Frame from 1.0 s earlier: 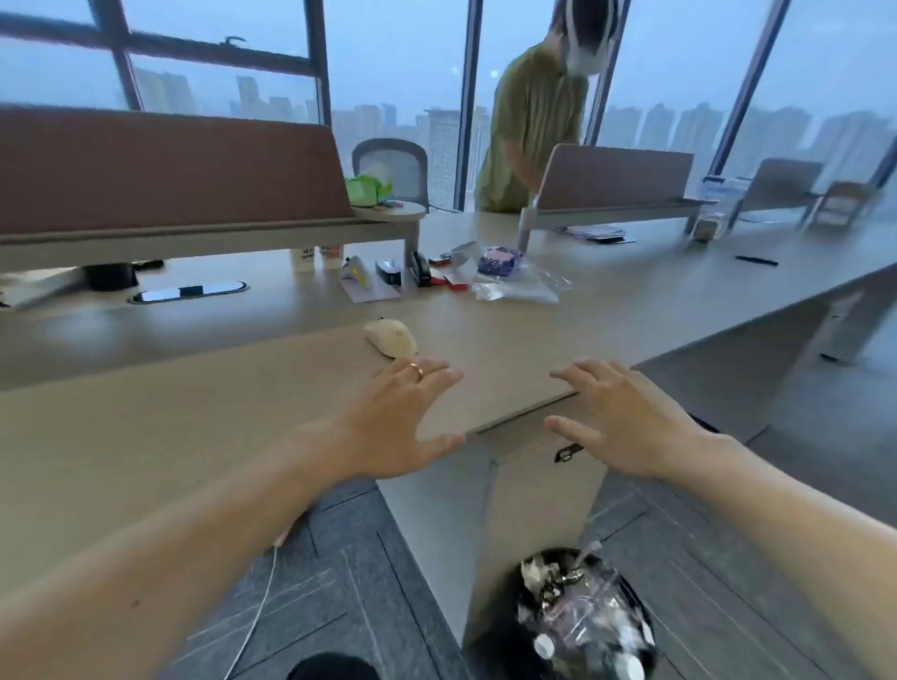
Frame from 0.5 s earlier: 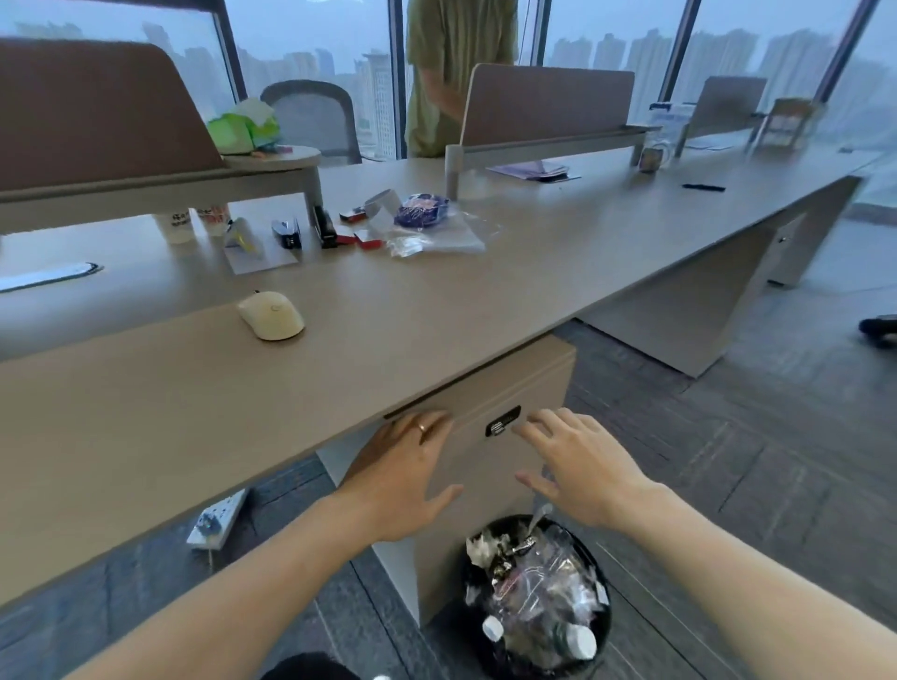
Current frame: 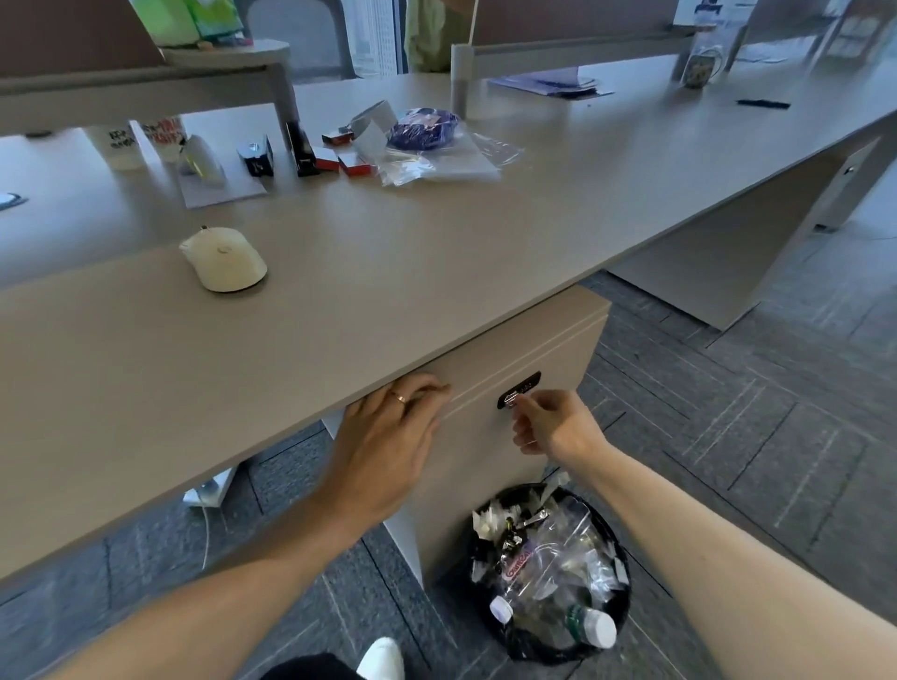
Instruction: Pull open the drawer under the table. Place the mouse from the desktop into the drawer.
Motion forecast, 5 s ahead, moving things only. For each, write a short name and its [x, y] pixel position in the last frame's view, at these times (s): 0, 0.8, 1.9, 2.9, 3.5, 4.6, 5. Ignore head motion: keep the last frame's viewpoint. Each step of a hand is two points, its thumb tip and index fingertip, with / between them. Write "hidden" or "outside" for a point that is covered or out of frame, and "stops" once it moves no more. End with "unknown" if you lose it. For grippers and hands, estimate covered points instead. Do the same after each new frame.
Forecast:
light wooden drawer: [512, 390] [551, 448] [601, 505] [551, 501] stops
cream computer mouse: [224, 259] [224, 259] [224, 259] [224, 259] [179, 251] [607, 421] [612, 458]
left hand: [434, 418]/[446, 391] [428, 418]/[451, 393] [430, 417]/[450, 395] [79, 356]/[79, 309] [85, 338]/[76, 283] [300, 336]/[299, 264] [525, 380]/[512, 299]
right hand: [522, 394]/[515, 424] [609, 488]/[594, 501] [696, 563]/[679, 589] [274, 312]/[308, 288] [168, 271]/[174, 228] [589, 427]/[581, 366] [580, 459]/[574, 392]

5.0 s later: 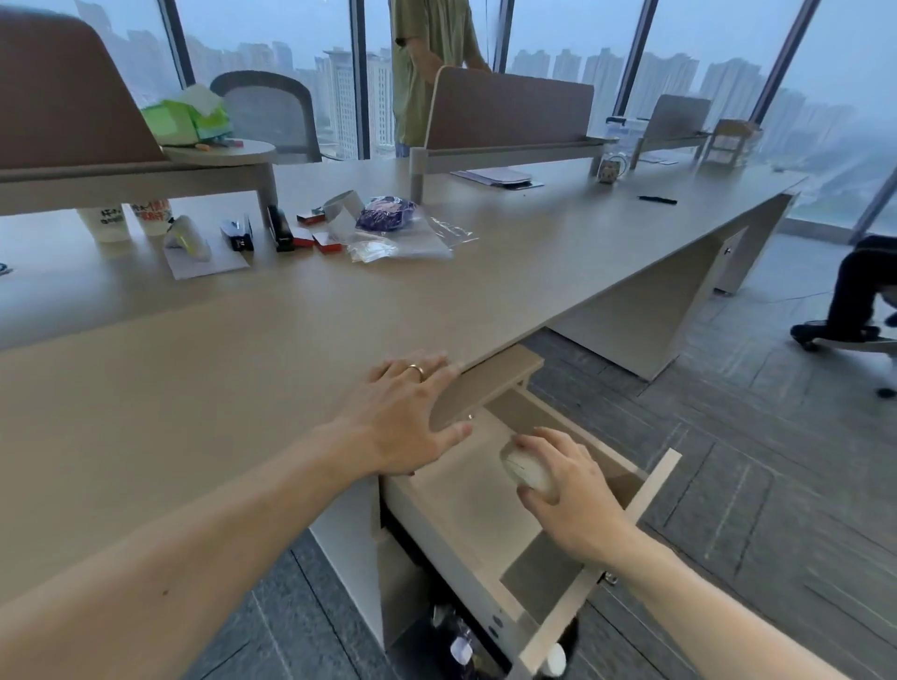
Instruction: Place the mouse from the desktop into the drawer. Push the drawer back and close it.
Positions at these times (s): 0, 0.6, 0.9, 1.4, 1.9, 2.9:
light wooden drawer: [530, 533] [530, 533] [530, 533] [530, 533] [512, 502] [459, 438]
cream computer mouse: [530, 471] [498, 489] [487, 494] [467, 515] [467, 515] hidden
left hand: [473, 422]/[462, 360] [452, 487]/[443, 402] [446, 484]/[440, 402] [448, 489]/[435, 410] [456, 494]/[429, 420] [392, 461]/[423, 420]
right hand: [519, 487]/[512, 433] [518, 514]/[490, 471] [505, 521]/[483, 481] [580, 475]/[623, 429] [570, 466]/[593, 454] [484, 407]/[503, 389]

